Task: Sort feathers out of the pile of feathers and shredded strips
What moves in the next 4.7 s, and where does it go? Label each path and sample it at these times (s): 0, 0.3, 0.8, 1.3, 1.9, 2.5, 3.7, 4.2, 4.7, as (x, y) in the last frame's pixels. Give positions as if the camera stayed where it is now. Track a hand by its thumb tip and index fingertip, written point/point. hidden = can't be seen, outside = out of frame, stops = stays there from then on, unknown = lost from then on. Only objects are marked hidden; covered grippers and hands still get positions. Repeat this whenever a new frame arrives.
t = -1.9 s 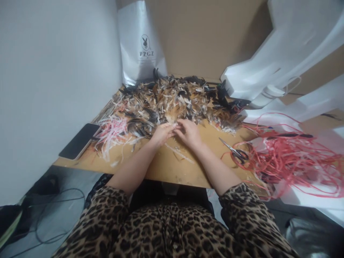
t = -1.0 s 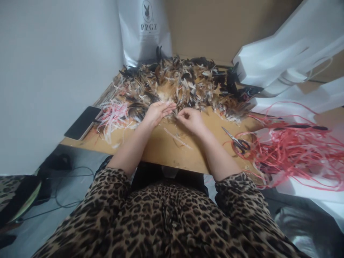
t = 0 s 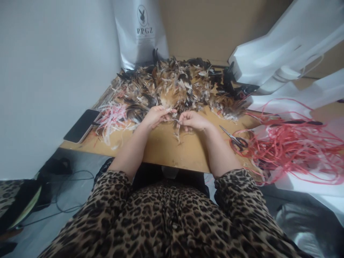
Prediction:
bunch of golden-brown feathers: (169, 99) (171, 103) (172, 103) (171, 104) (173, 107) (174, 105) (188, 112) (177, 102) (178, 109)
thin white tying strip: (178, 126) (175, 121) (175, 117) (176, 117) (175, 118) (175, 116) (178, 122) (172, 115) hidden
left hand: (172, 109)/(173, 111) (171, 113)/(175, 115) (171, 114)/(174, 115) (171, 114)/(173, 116) (174, 118)/(175, 120) (174, 115)/(172, 118) (180, 123)/(179, 127) (175, 113)/(173, 116) (176, 125)/(176, 130)
right hand: (178, 124)/(180, 123) (179, 121)/(179, 118) (179, 116)/(181, 116) (180, 116)/(182, 117) (177, 118)/(179, 119) (179, 116)/(180, 118) (179, 116)/(182, 117) (175, 115)/(175, 117) (176, 119)/(178, 121)

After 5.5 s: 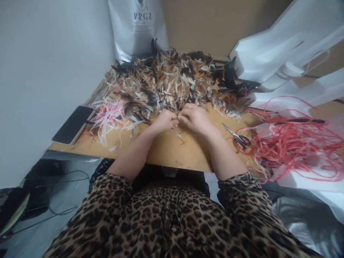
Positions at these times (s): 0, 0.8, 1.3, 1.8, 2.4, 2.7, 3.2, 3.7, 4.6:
bunch of golden-brown feathers: (181, 105) (188, 101) (184, 101) (183, 99) (186, 99) (184, 99) (181, 103) stops
thin white tying strip: hidden (181, 114) (182, 115) (181, 113) (182, 112) (181, 114) (180, 117) (180, 120) (178, 120)
left hand: (179, 122)/(179, 126) (183, 114)/(182, 116) (182, 118)/(179, 120) (179, 108)/(177, 112) (178, 105)/(175, 111) (180, 106)/(179, 110) (182, 114)/(180, 118) (181, 120)/(181, 118) (181, 119)/(179, 118)
right hand: (179, 117)/(180, 120) (181, 110)/(186, 111) (183, 111)/(186, 112) (181, 111)/(186, 112) (184, 109)/(187, 110) (180, 111)/(186, 112) (178, 117)/(182, 118) (179, 116)/(183, 119) (181, 116)/(180, 116)

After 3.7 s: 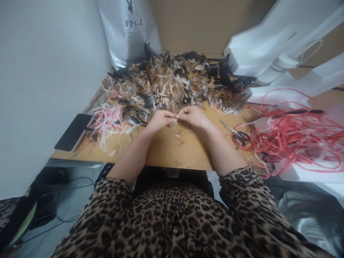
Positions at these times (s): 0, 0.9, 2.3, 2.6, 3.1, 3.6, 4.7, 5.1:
bunch of golden-brown feathers: (175, 105) (174, 104) (173, 105) (173, 105) (174, 105) (174, 106) (176, 116) (178, 109)
thin white tying strip: (176, 120) (174, 121) (174, 119) (174, 119) (174, 119) (174, 119) (175, 114) (176, 112)
left hand: (177, 120)/(177, 118) (177, 120)/(175, 119) (174, 118)/(173, 116) (172, 118)/(174, 116) (172, 119)/(176, 115) (173, 119)/(174, 116) (173, 115)/(169, 115) (174, 115)/(171, 115)
right hand: (174, 117)/(179, 119) (176, 116)/(175, 117) (175, 119)/(174, 121) (173, 119)/(174, 121) (174, 120)/(174, 120) (175, 120)/(175, 119) (182, 116)/(183, 113) (181, 109)/(182, 108)

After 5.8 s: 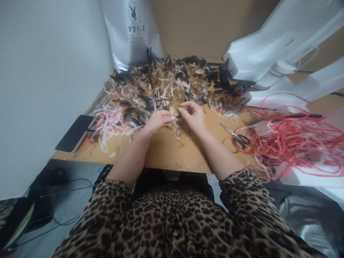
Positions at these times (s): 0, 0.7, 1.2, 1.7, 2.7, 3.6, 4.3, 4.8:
left hand: (177, 118)/(175, 118) (176, 116)/(173, 117) (176, 116)/(173, 116) (176, 116)/(172, 116) (175, 115)/(173, 114) (172, 111)/(169, 115) (173, 109)/(169, 115) (174, 112)/(172, 115)
right hand: (179, 110)/(180, 109) (176, 114)/(179, 114) (176, 115)/(177, 113) (174, 115)/(178, 114) (174, 115)/(177, 113) (170, 117)/(173, 117) (172, 117)/(173, 116) (169, 119)/(173, 120)

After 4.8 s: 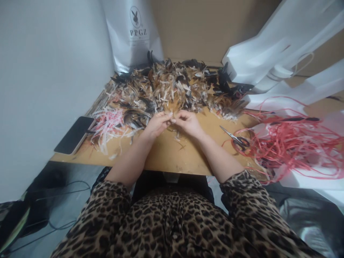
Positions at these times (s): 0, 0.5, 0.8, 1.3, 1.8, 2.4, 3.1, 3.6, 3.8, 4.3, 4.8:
bunch of golden-brown feathers: (174, 107) (224, 93) (224, 103) (224, 102) (221, 109) stops
small brown feather: hidden hidden hidden hidden (179, 131) (177, 134) (181, 113) (175, 113) (175, 110) (179, 114) (180, 111)
left hand: (175, 114)/(172, 118) (175, 114)/(176, 113) (176, 116)/(177, 115) (173, 115)/(174, 114) (173, 114)/(173, 114) (174, 116)/(173, 116) (177, 117)/(177, 119) (176, 117)/(174, 118) (177, 117)/(174, 119) (178, 122)/(178, 124) (179, 122)/(178, 121)
right hand: (170, 121)/(174, 122) (218, 101)/(215, 103) (217, 109)/(215, 111) (218, 109)/(221, 109) (186, 121)/(185, 121) (181, 133)/(177, 132) (183, 113)/(184, 112) (177, 120)/(175, 119) (178, 116)/(178, 115) (178, 121)/(179, 119) (178, 117)/(182, 118)

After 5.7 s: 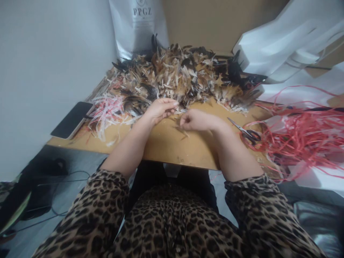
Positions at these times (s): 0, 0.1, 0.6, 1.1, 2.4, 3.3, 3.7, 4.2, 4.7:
slender brown feather: (180, 127) (184, 120) (186, 96) (182, 93) (183, 94) (180, 91) stops
left hand: (179, 104)/(177, 104) (178, 103)/(176, 102) (180, 105)/(180, 105) (181, 100)/(180, 102) (182, 106)/(182, 107) (175, 96)/(174, 98) stops
right hand: (181, 129)/(183, 129) (181, 117)/(185, 118) (188, 92)/(190, 97) (181, 96)/(181, 103) (179, 99)/(183, 103) (181, 112)/(182, 114) (184, 112)/(183, 114) (187, 115)/(184, 116) (187, 110)/(186, 112)

